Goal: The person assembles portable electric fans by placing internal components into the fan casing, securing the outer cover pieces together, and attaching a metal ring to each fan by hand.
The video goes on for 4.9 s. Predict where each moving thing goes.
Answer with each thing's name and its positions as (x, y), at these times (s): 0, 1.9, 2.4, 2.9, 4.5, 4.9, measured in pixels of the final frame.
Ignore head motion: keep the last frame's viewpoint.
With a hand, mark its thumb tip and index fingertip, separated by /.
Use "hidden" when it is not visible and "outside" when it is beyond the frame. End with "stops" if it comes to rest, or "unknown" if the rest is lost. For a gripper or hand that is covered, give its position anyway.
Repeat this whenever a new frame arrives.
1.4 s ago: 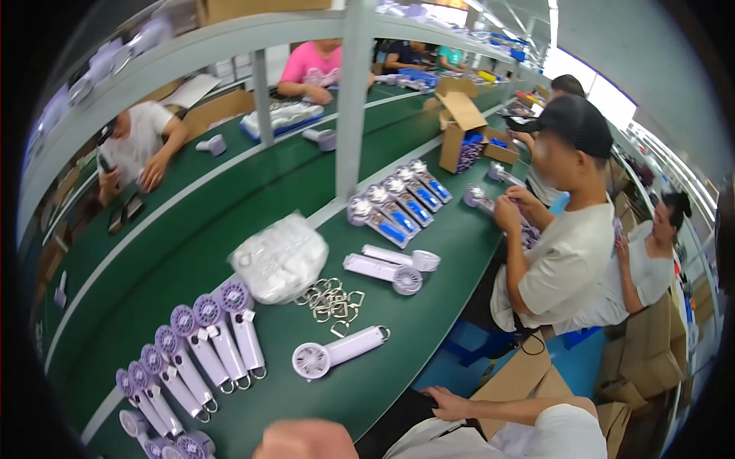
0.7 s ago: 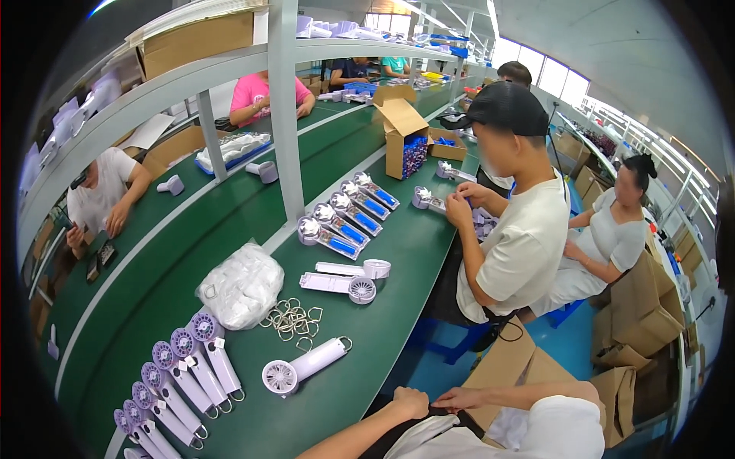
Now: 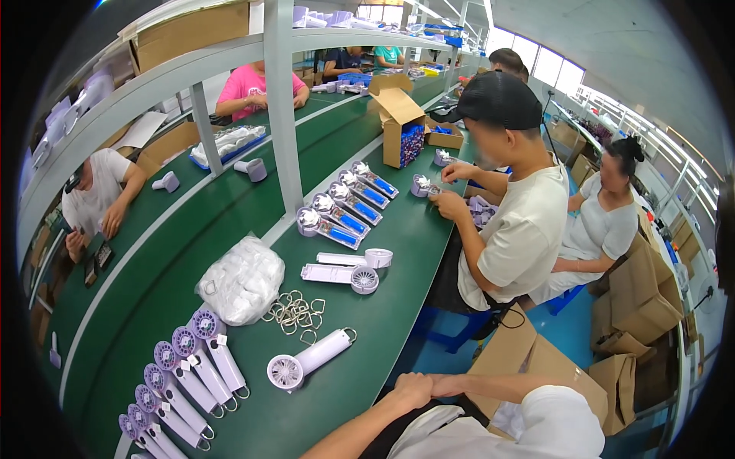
assembled lilac handheld fan with metal ring: (310, 359) (310, 359) (310, 359) (310, 359) (298, 371) (312, 312)
right hand: (417, 399)/(410, 396) (352, 315)/(342, 305) (369, 303)/(366, 295) (359, 311)/(356, 302) (287, 388)/(256, 358) (284, 319)/(274, 279)

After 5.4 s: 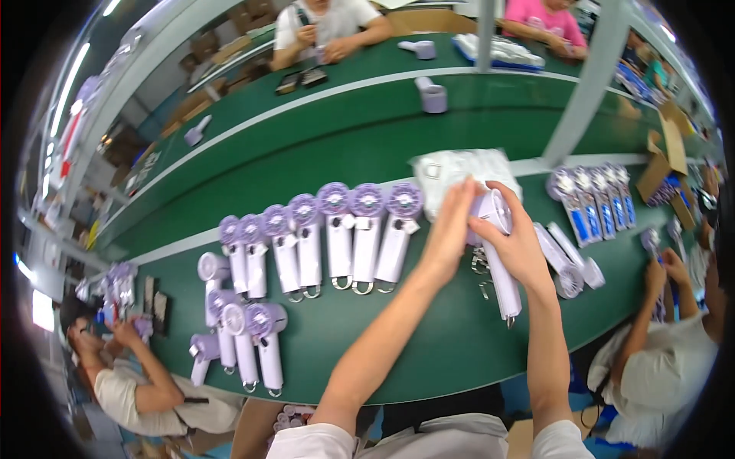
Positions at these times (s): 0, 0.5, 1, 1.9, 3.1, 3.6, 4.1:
assembled lilac handheld fan with metal ring: (497, 252) (445, 273) (435, 283) (452, 250) (431, 276) (421, 281) (457, 300)
left hand: (462, 181)/(479, 191) (457, 267)/(429, 224) (424, 256)/(426, 231) (441, 288)/(452, 277) (402, 290)/(439, 288) (394, 287)/(441, 293) (433, 315)/(457, 327)
right hand: (471, 224)/(490, 187) (455, 253)/(456, 217) (442, 245)/(432, 226) (489, 211)/(455, 200) (468, 221)/(414, 228) (436, 253)/(418, 251) (443, 256)/(422, 247)

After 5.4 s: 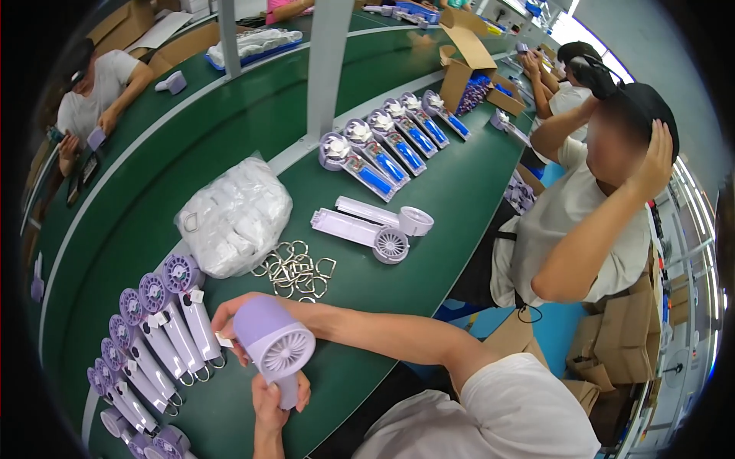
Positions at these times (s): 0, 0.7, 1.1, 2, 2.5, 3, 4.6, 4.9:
assembled lilac handheld fan with metal ring: (279, 356) (266, 312) (199, 451) (205, 447) (208, 452) stops
lilac fan front cover with grille: (359, 233) (359, 233) (359, 233) (359, 233) hidden hidden (346, 228) (354, 228)
lilac fan front cover with grille: (385, 217) (385, 217) (385, 217) (385, 217) (385, 217) (385, 217) (385, 217) (369, 215)
left hand: (270, 384)/(300, 362) (270, 367)/(265, 337) (227, 446)/(201, 453) (226, 443)/(212, 456) (225, 444)/(209, 453) (224, 441)/(209, 449) (308, 340)/(303, 338) (331, 330)/(326, 327)
right hand: (224, 335)/(216, 337) (263, 285)/(249, 278) (234, 280)/(229, 289) (232, 312)/(230, 316) (232, 317)/(231, 317) (237, 324)/(236, 323) (367, 241)/(373, 207) (374, 239)/(373, 208)

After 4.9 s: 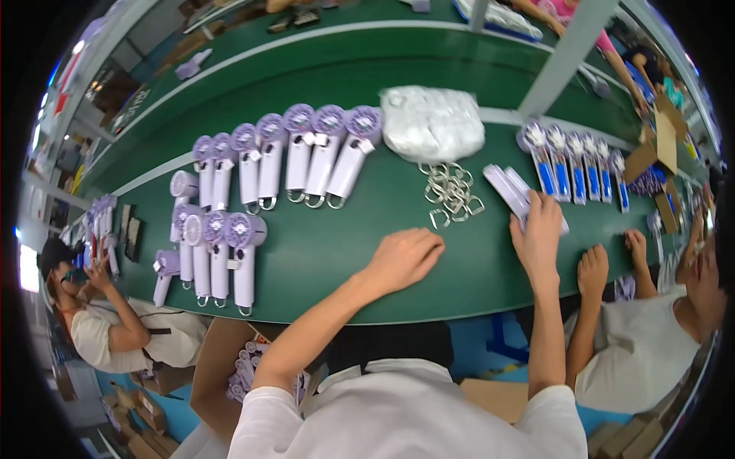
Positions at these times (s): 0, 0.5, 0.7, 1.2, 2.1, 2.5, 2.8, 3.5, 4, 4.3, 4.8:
lilac fan front cover with grille: (510, 197) (503, 223) (504, 222) (504, 222) (504, 222) (504, 222) (504, 222) (504, 203) (534, 220) (505, 246) (489, 241)
lilac fan front cover with grille: (528, 195) (527, 205) (519, 226) stops
open lilac fan body with blue battery: (541, 161) (541, 161) (541, 161) (531, 153) (374, 180) (367, 191) (357, 193) (352, 190) (337, 183) (335, 189) (366, 205)
left hand: (439, 250)/(437, 245) (438, 253)/(436, 249) (441, 252)/(439, 248) (437, 249)/(437, 243) (331, 149)/(357, 137) (340, 149)/(369, 147) (325, 146)/(368, 150) (311, 146)/(345, 136) (289, 147)/(326, 135) (285, 150)/(309, 140) (326, 152)/(366, 149)
right hand: (516, 218)/(532, 194) (528, 230)/(532, 218) (543, 172)/(557, 165) (525, 157)/(537, 153) (369, 194)/(387, 169) (364, 207)/(380, 183) (373, 200)/(375, 182) (506, 212)/(508, 182) (547, 241)/(560, 234) (510, 277)/(525, 260) (476, 227)/(495, 194)

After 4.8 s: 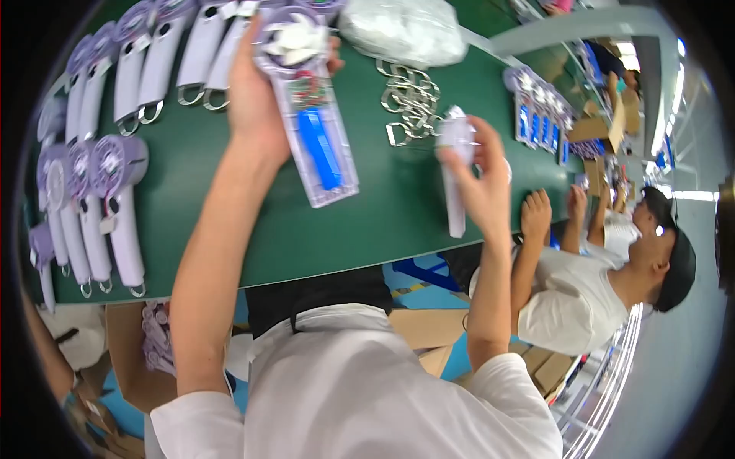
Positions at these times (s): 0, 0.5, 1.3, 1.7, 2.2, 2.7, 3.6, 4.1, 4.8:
lilac fan front cover with grille: (455, 172) (461, 101) (526, 118) (398, 161) (370, 130) stops
open lilac fan body with blue battery: (308, 106) (272, 74) (303, 79) (302, 80) (292, 75) (293, 79) (261, 97) (387, 81) (367, 140)
large cardboard box with plastic-wrapped parts: (431, 339) (431, 339) (431, 339) (431, 339) (431, 339) (431, 339) (431, 339) (431, 339) (370, 382)
left hand: (257, 22)/(322, 24) (203, 23)/outside (238, 3)/outside (238, 8)/outside (224, 23)/(276, 0) (227, 20)/(282, 2) (259, 30)/(291, 18) (433, 43)/(444, 39) (434, 101)/(439, 102)
right hand: (443, 153)/(469, 120) (466, 49)/(385, 59) (520, 90)/(494, 73) (370, 170)/(373, 109) (311, 117)/(324, 100) (309, 122)/(321, 98) (368, 159)/(411, 133) (367, 157)/(400, 148) (344, 359)/(329, 352)

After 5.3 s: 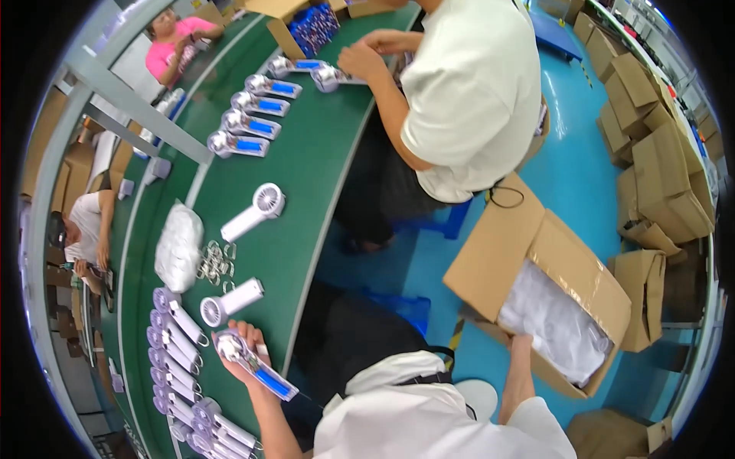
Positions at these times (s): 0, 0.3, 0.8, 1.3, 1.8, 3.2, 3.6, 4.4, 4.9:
lilac fan front cover with grille: (231, 302) (231, 302) (231, 302) (240, 298) (271, 305) (291, 287) (315, 321) (292, 332) (263, 316)
open lilac fan body with blue battery: (255, 365) (256, 369) (260, 360) (166, 314) (178, 308) (225, 288) (210, 311) (218, 306) (214, 298)
large cardboard box with plastic-wrapped parts: (554, 308) (555, 281) (553, 244) (445, 326) stops
left hand: (214, 340)/(230, 330) (215, 340)/(232, 331) (209, 337)/(226, 326) (133, 315)/(133, 301) (153, 304)/(152, 283) (185, 280)/(196, 258) (182, 300)/(185, 277) (182, 292)/(189, 280) (178, 289)/(186, 274)
right hand: (524, 318)/(515, 317) (537, 288)/(528, 288) (549, 216)/(538, 216) (242, 307)/(231, 293) (222, 273)/(224, 261) (273, 239)/(269, 260) (272, 271)/(263, 304) (235, 309)/(236, 339) (219, 285)/(222, 307)

